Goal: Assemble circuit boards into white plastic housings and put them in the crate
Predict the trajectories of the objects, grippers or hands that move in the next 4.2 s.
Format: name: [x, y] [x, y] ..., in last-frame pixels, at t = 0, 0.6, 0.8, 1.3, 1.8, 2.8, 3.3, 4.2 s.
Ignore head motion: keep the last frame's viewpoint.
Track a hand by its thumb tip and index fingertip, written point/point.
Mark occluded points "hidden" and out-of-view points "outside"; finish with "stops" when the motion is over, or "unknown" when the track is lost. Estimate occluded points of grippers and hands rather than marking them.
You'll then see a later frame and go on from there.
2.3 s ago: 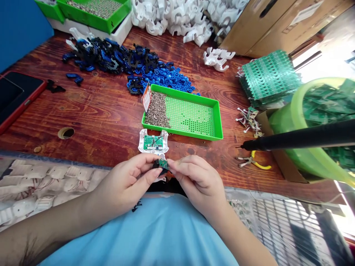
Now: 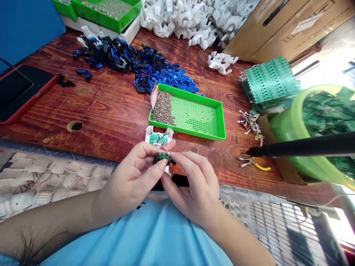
white plastic housing with circuit board: [159, 148] [159, 148] [159, 148] [159, 148] [160, 152] [163, 160] [184, 195] [185, 180]
small green circuit board with wire: [163, 157] [152, 171] [151, 173] [162, 144] [157, 158] [157, 166] [183, 204] [181, 187]
black and blue plastic bracket: [164, 161] [156, 177] [154, 180] [163, 151] [159, 164] [159, 173] [183, 209] [180, 191]
left hand: [169, 158]/[166, 156] [152, 180]/[167, 170] [149, 191]/[162, 162] [148, 163]/[145, 152] [159, 170]/[157, 143] unknown
right hand: [166, 171]/[169, 154] [162, 184]/[158, 166] [161, 188]/[155, 170] [167, 157]/[165, 143] [164, 168]/[159, 157] [169, 177]/[162, 163] [196, 219]/[193, 197] [184, 194]/[183, 193]

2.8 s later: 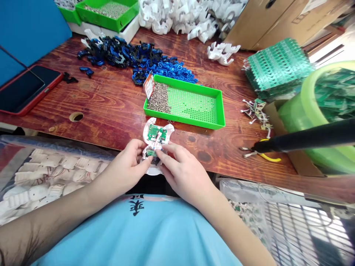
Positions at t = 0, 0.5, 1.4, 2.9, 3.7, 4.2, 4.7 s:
white plastic housing with circuit board: [156, 146] [175, 181] [178, 165] [159, 134] [185, 155] [178, 152] [180, 143]
small green circuit board with wire: [151, 153] [172, 185] [173, 172] [160, 144] [180, 163] [174, 158] [178, 150]
black and blue plastic bracket: [153, 159] [172, 190] [173, 176] [159, 147] [180, 167] [174, 164] [179, 154]
black electric screwdriver: [311, 137] [311, 137] [311, 137] [311, 137] [311, 137] [311, 137] outside
right hand: [163, 164]/[156, 150] [185, 200]/[183, 180] [177, 179]/[177, 179] [161, 147]/[166, 147] [183, 164]/[179, 161] [186, 167]/[183, 164] [318, 96]/outside

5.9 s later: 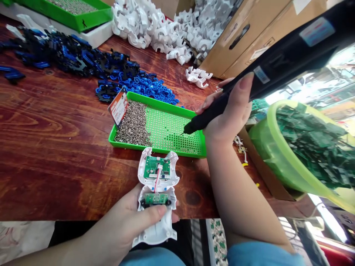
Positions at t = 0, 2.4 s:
left hand: [171, 203]/[169, 195] [175, 209]/[169, 188]

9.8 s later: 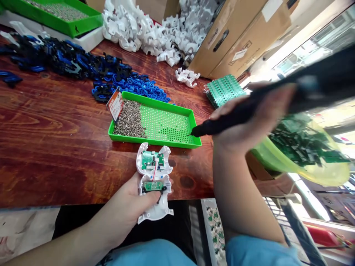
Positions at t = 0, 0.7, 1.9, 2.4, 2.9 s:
black electric screwdriver: [277, 98] [248, 78] hidden hidden [269, 97]
left hand: [167, 187]/[167, 176] [168, 189]/[167, 174] [168, 193]/[172, 181] [167, 192]/[168, 180] [168, 193]/[166, 181]
right hand: [264, 83]/[244, 90] [230, 79]/[218, 91] unknown

